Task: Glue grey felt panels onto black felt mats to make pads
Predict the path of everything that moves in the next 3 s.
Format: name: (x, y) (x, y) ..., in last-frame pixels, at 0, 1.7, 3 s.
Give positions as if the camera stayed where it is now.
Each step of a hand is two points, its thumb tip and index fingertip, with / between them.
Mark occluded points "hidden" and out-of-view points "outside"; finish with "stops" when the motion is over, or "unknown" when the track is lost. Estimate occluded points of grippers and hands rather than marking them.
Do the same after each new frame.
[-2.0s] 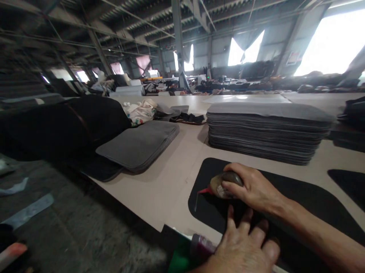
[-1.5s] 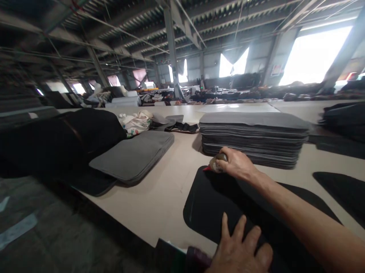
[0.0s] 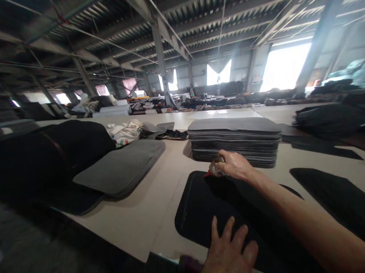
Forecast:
glue bottle with red nozzle: (217, 167) hidden (212, 215)
left hand: (260, 264)/(258, 248) (222, 218)/(213, 191) (213, 190)/(214, 183)

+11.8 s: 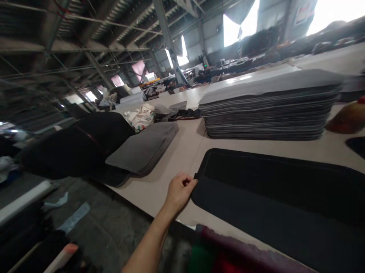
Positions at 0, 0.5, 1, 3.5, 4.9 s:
glue bottle with red nozzle: (348, 119) (348, 119) (348, 119) (257, 188) (208, 188)
black felt strip: (268, 224) (275, 225) (273, 223) (260, 216) (260, 216)
left hand: (196, 180)/(194, 186) (193, 182)/(192, 181) outside/(281, 214) (200, 238)/(201, 192) (198, 216)/(196, 199)

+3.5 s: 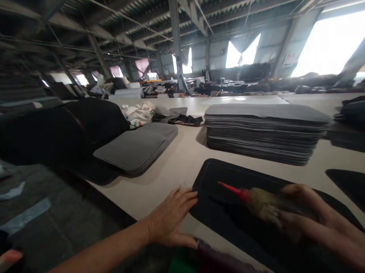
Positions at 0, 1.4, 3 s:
glue bottle with red nozzle: (267, 206) (217, 200) outside
left hand: (195, 254)/(199, 203) (194, 228)/(193, 210) (191, 221)/(193, 208)
right hand: (280, 206)/(274, 192) (224, 191)/(213, 184) (339, 231)/(315, 227)

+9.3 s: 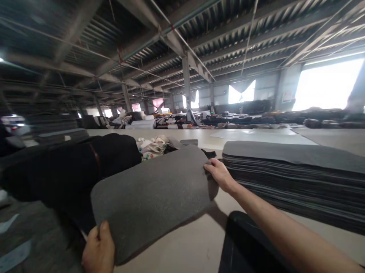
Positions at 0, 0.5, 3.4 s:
grey felt panel: (157, 197) (312, 237) outside
left hand: (105, 221)/(108, 229) (188, 210)/(184, 219) outside
right hand: (204, 165)/(205, 166) outside outside

